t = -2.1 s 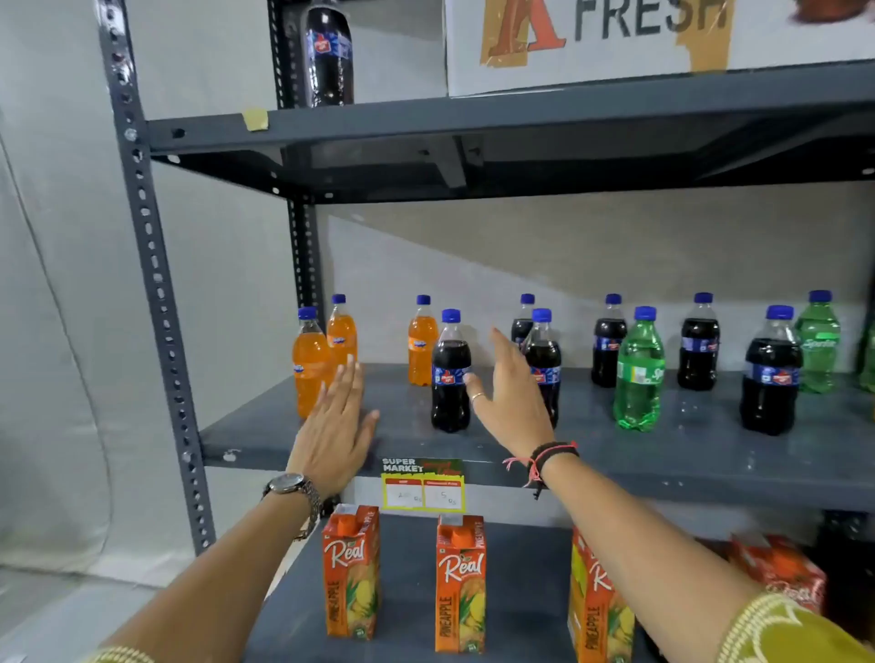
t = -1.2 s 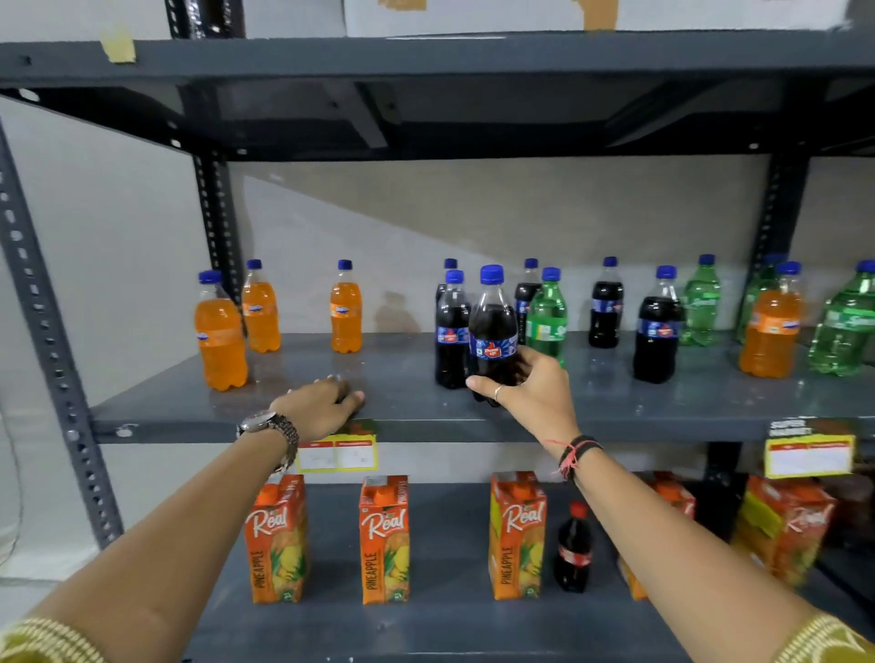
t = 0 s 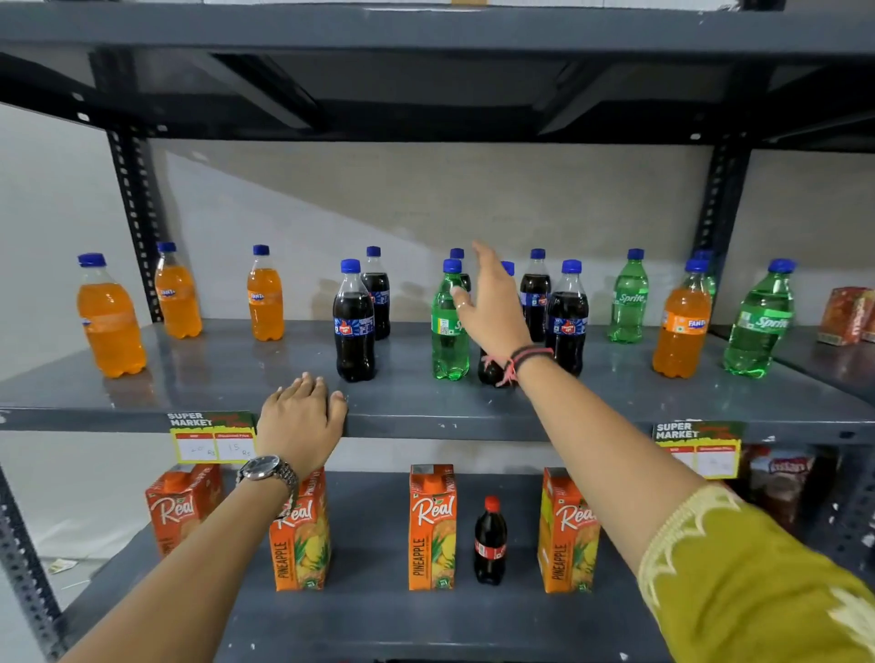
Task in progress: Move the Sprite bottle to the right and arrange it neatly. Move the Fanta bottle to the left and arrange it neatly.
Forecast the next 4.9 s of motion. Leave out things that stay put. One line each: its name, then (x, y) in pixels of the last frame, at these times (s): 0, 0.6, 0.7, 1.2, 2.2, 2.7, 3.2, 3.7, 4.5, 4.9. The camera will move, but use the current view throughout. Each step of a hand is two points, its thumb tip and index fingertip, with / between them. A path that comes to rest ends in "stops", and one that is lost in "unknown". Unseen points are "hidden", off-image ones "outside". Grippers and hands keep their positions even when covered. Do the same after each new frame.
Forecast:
green Sprite bottle: (450, 323) (450, 314) (490, 313) (665, 334) (637, 322) stops
orange Fanta bottle: (685, 321) (685, 321) (685, 321) (685, 321) (692, 322) (690, 325) (323, 324) (204, 324) (220, 320) (220, 320)
orange Fanta bottle: (109, 320) (109, 320) (109, 320) (109, 320) (109, 320) (109, 320) (109, 320) (109, 320) (121, 318) (128, 317)
left hand: (335, 391)/(321, 388) (351, 408)/(357, 398) (379, 412)/(382, 400) (486, 400)/(470, 397) (486, 400)/(469, 397) (451, 394)/(443, 390) (160, 404)/(171, 390) (94, 377)/(70, 362) (123, 361)/(121, 343) (128, 362)/(122, 342)
right hand: (458, 285)/(475, 241) (460, 264)/(477, 249) (499, 258)/(514, 244) (659, 284)/(668, 267) (664, 340)/(687, 321) (648, 351)/(668, 326) (281, 351)/(314, 320) (172, 342)/(221, 320) (188, 362)/(245, 345) (190, 364)/(254, 342)

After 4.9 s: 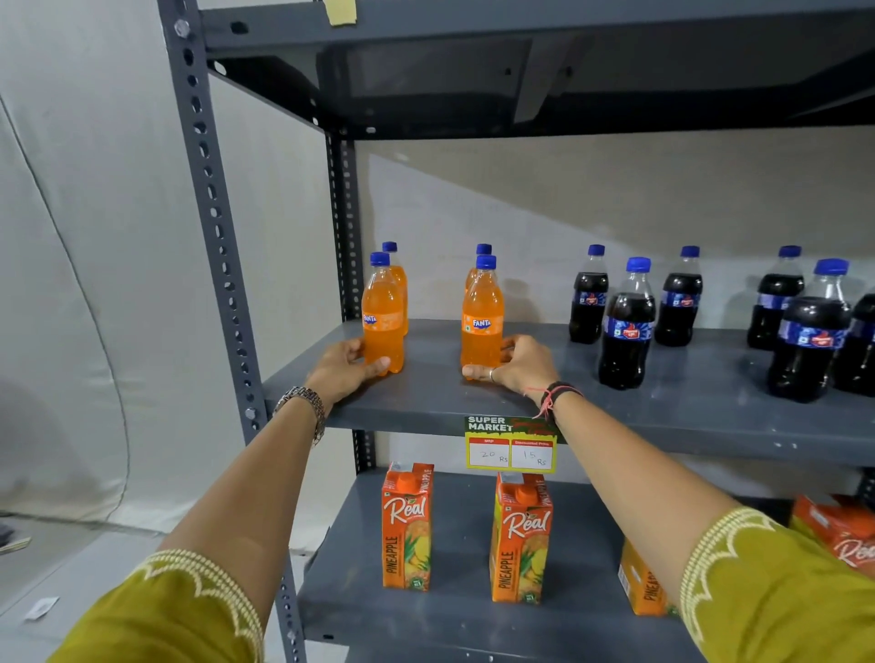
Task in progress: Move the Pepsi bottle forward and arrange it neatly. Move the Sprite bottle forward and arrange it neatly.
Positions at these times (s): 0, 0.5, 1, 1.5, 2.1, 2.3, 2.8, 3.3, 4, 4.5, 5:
dark cola bottle with blue cap: (812, 332) (812, 332) (813, 333) (745, 330) stops
left hand: (393, 362)/(366, 341) (472, 346)/(468, 332) (659, 370)/(599, 344) (654, 379)/(598, 348) (643, 379)/(607, 351) (641, 379)/(605, 351) (640, 382)/(603, 352) (713, 368)/(699, 349) outside/(834, 358) outside/(839, 361) outside/(829, 365)
right hand: (461, 366)/(499, 344) (671, 334)/(680, 337) (801, 369)/(846, 334) (746, 380)/(755, 353) (748, 384)/(747, 355) (748, 383)/(749, 355) (750, 382)/(750, 354) outside outside outside outside

